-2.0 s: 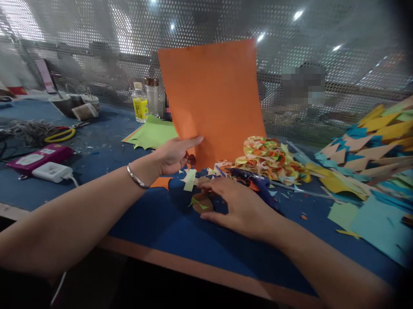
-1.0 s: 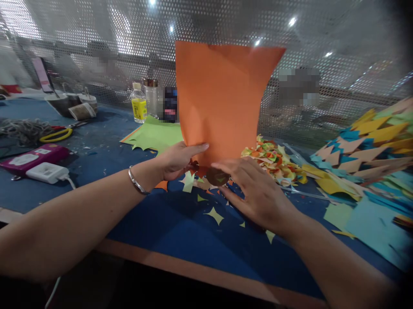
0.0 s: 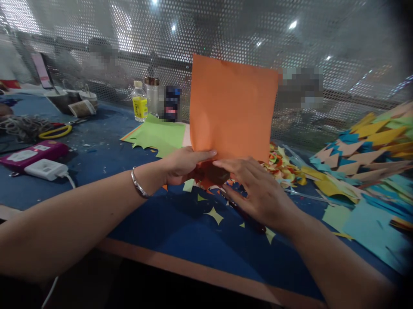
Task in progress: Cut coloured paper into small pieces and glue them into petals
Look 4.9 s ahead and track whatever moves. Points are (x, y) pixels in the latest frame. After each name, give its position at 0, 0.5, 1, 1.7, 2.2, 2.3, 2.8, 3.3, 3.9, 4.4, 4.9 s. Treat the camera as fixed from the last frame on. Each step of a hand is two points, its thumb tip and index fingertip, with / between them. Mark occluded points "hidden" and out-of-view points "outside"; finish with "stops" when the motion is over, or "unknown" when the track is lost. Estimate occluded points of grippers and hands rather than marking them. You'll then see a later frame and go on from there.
orange paper sheet: (232, 116) (234, 123) (229, 130) (213, 87) (229, 92) (245, 92) (229, 113) (219, 90) (187, 103) (198, 125) (198, 131)
round brown cardboard template: (217, 174) (215, 178) (215, 180) (223, 157) (232, 158) (236, 156) (237, 156) (224, 152) (207, 140) (210, 138) (212, 143)
dark scissors: (245, 215) (245, 215) (245, 215) (245, 215) (245, 215) (245, 215) (245, 215) (245, 215) (230, 195) (229, 189) (222, 184)
left hand: (218, 153)/(220, 161) (217, 160)/(219, 165) (219, 177)/(222, 173) (224, 159)/(225, 143) (230, 155)/(231, 147) (225, 145)/(227, 145) (242, 161)/(242, 144) (226, 153)/(224, 146) (212, 140)/(206, 140) (215, 137)/(210, 138) (216, 143)/(213, 142)
right hand: (226, 183)/(214, 165) (225, 186)/(210, 170) (225, 188)/(212, 173) (232, 165)/(232, 169) (240, 161)/(241, 166) (245, 159)/(246, 165) (246, 160)/(247, 161) (239, 169)/(238, 167) (237, 204)/(242, 208) (231, 184)/(237, 188) (227, 179)/(233, 185)

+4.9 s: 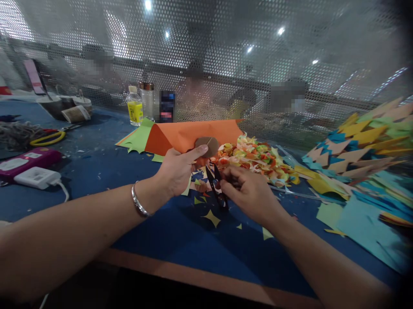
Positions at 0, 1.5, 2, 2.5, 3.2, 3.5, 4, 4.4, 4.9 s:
orange paper sheet: (192, 135) (191, 132) (207, 138) (212, 140) (202, 135) (198, 133) (194, 128) (197, 130) (202, 133)
round brown cardboard template: (206, 147) (206, 144) (219, 153) (224, 158) (214, 150) (210, 146) (207, 146) (212, 154) (217, 159)
dark scissors: (217, 187) (230, 171) (242, 167) (245, 166) (242, 167) (238, 169) stops
left hand: (210, 146)/(207, 145) (210, 144)/(204, 145) (223, 152)/(220, 147) (228, 158)/(224, 151) unknown
right hand: (222, 182)/(228, 187) (234, 164)/(233, 181) (243, 155)/(243, 175) (246, 154)/(244, 173) (242, 155)/(242, 177) (238, 156)/(231, 174) (235, 159)/(232, 177) (237, 157)/(233, 178) (238, 156)/(235, 175)

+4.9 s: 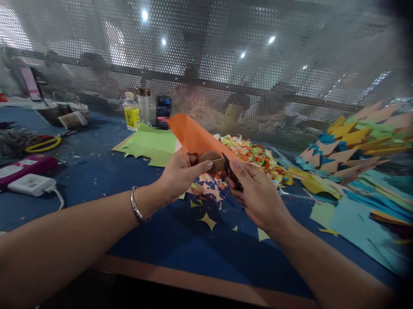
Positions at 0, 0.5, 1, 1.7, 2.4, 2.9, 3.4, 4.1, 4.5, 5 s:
orange paper sheet: (197, 138) (198, 136) (197, 135) (198, 133) (199, 133) (201, 133) (208, 135) (207, 133) (207, 132) (208, 128)
round brown cardboard template: (212, 162) (212, 161) (211, 161) (212, 160) (213, 162) (214, 165) (212, 169) (210, 171) (211, 165) (205, 158)
dark scissors: (230, 173) (231, 173) (230, 172) (231, 170) (230, 171) (228, 169) (227, 175) (233, 168) (236, 163) (224, 167)
left hand: (218, 162)/(216, 154) (219, 163)/(210, 147) (218, 164)/(208, 148) (218, 163)/(211, 149) (219, 164)/(194, 136) (220, 167)/(198, 137) (216, 172)/(199, 139) (215, 174)/(205, 143) (217, 163)/(209, 164) (210, 156)/(200, 157)
right hand: (232, 160)/(229, 178) (230, 160)/(229, 178) (230, 160)/(230, 181) (231, 160)/(232, 180) (230, 161)/(236, 182) (229, 162)/(237, 183) (226, 163)/(235, 185) (218, 172)/(221, 174) (225, 166)/(225, 173) (225, 163)/(228, 182)

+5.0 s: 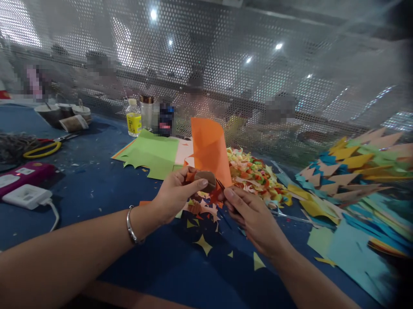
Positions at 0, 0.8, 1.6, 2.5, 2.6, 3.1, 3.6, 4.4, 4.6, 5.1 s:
orange paper sheet: (210, 150) (212, 154) (212, 157) (213, 159) (213, 159) (214, 158) (215, 159) (213, 156) (213, 154) (216, 153)
round brown cardboard template: (205, 181) (211, 190) (210, 188) (211, 190) (211, 190) (211, 191) (211, 193) (209, 193) (210, 193) (219, 198)
dark scissors: (224, 191) (227, 195) (226, 193) (226, 194) (226, 194) (225, 196) (225, 196) (227, 193) (233, 193) (244, 196)
left hand: (210, 180)/(200, 179) (218, 191)/(210, 185) (218, 189)/(212, 189) (219, 193)/(211, 196) (219, 194)/(214, 194) (219, 195)/(213, 196) (219, 196)/(212, 199) (217, 196)/(198, 199) (218, 198)/(204, 199) (225, 206)/(218, 195)
right hand: (225, 189)/(227, 207) (226, 191)/(232, 210) (226, 191)/(228, 209) (226, 192)/(228, 208) (227, 193)/(227, 207) (226, 194)/(229, 209) (225, 194)/(232, 212) (228, 192)/(232, 211) (228, 195)/(232, 208) (228, 200)/(230, 206)

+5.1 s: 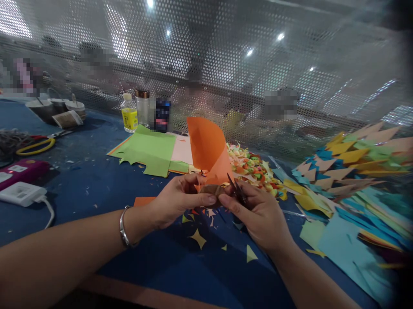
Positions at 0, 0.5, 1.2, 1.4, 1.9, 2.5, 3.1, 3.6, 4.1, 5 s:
orange paper sheet: (210, 149) (211, 148) (224, 160) stops
round brown cardboard template: (212, 194) (201, 180) (203, 182) (208, 191) (209, 193) (210, 195) (209, 194) (207, 194) (207, 196) (206, 199)
dark scissors: (237, 191) (232, 183) (241, 174) (226, 186) (221, 192) (222, 193) (223, 193) (222, 193) (221, 194) (221, 197)
left hand: (218, 202)/(212, 191) (202, 176)/(199, 172) (210, 183)/(207, 180) (217, 194)/(214, 192) (218, 199)/(219, 197) (218, 201)/(219, 196) (216, 201)/(218, 197) (214, 201)/(214, 201) (213, 203)/(213, 202) (212, 206)/(206, 211)
right hand: (221, 196)/(223, 201) (234, 184)/(224, 192) (242, 175)/(235, 175) (222, 190)/(218, 196) (222, 192)/(221, 204) (225, 193)/(225, 207) (223, 192)/(229, 209) (223, 193)/(232, 210) (223, 195)/(229, 209) (222, 198)/(225, 210)

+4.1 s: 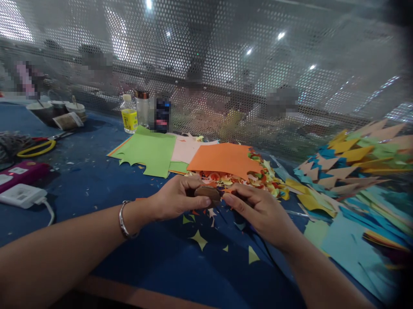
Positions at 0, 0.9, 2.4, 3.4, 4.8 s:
round brown cardboard template: (207, 197) (207, 199) (206, 204) (202, 189) (202, 188)
dark scissors: (222, 194) (221, 197) (217, 200) (222, 187) (234, 190)
left hand: (214, 204)/(213, 203) (213, 207)/(207, 211) (205, 215)/(202, 219) (209, 198)/(208, 192) (209, 193)/(202, 186)
right hand: (224, 195)/(230, 210) (223, 199)/(226, 210) (219, 203)/(226, 215) (223, 190)/(226, 202) (221, 191)/(223, 196)

